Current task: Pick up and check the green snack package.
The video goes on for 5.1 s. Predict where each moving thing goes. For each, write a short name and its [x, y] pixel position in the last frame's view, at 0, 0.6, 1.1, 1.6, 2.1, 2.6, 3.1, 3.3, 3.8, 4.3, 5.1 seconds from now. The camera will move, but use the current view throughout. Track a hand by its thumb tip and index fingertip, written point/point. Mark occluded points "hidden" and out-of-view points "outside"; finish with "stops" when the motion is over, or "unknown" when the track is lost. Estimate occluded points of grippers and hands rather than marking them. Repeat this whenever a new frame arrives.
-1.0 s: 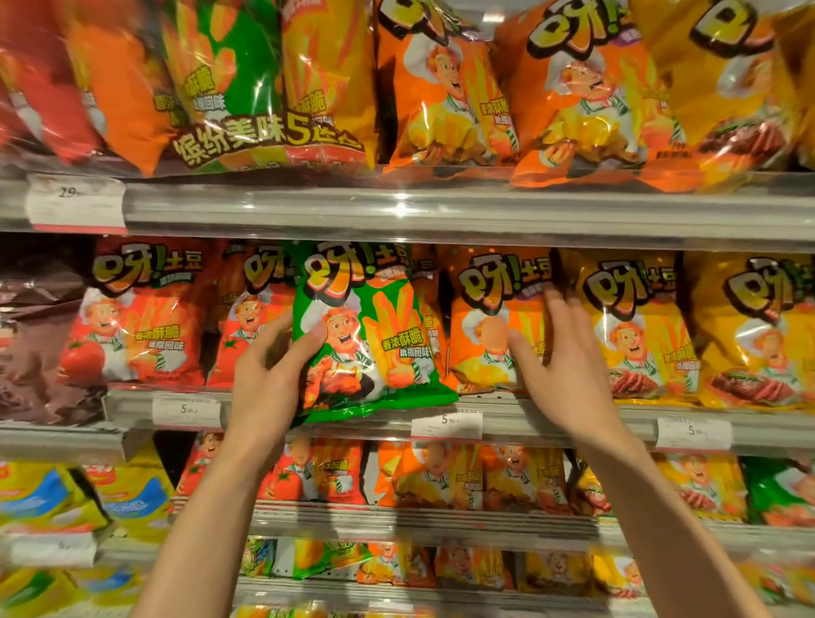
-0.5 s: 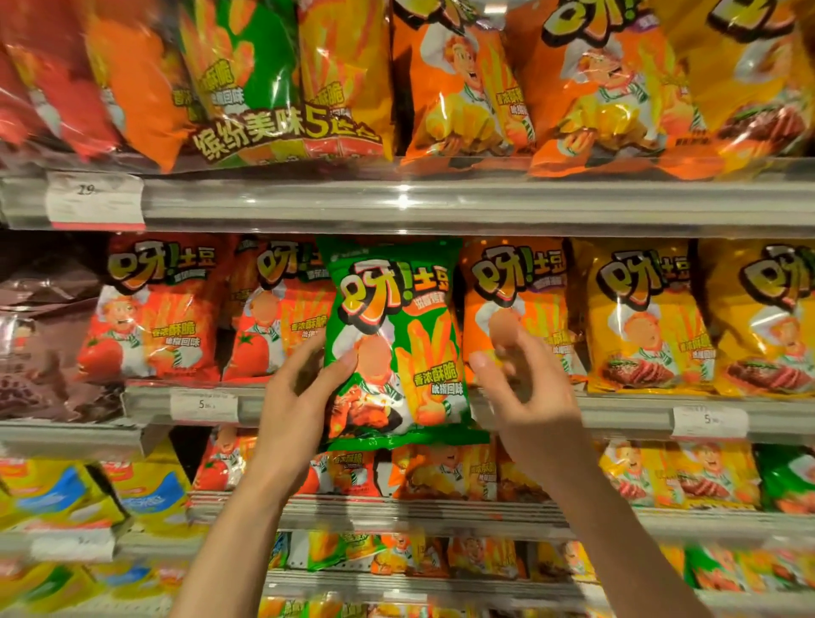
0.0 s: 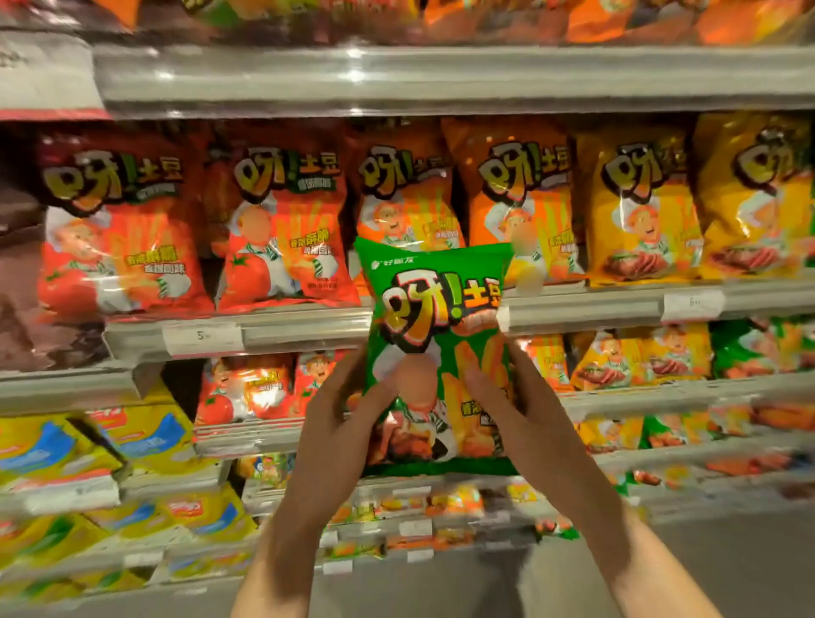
green potato snack bag: [437, 358] [740, 424] outside outside outside outside outside outside outside outside outside
left hand: [404, 378]/[398, 340] [749, 445]/[714, 401] outside outside outside outside outside outside outside outside outside
right hand: [470, 367]/[475, 327] outside/[809, 406] outside outside outside outside outside outside outside outside outside

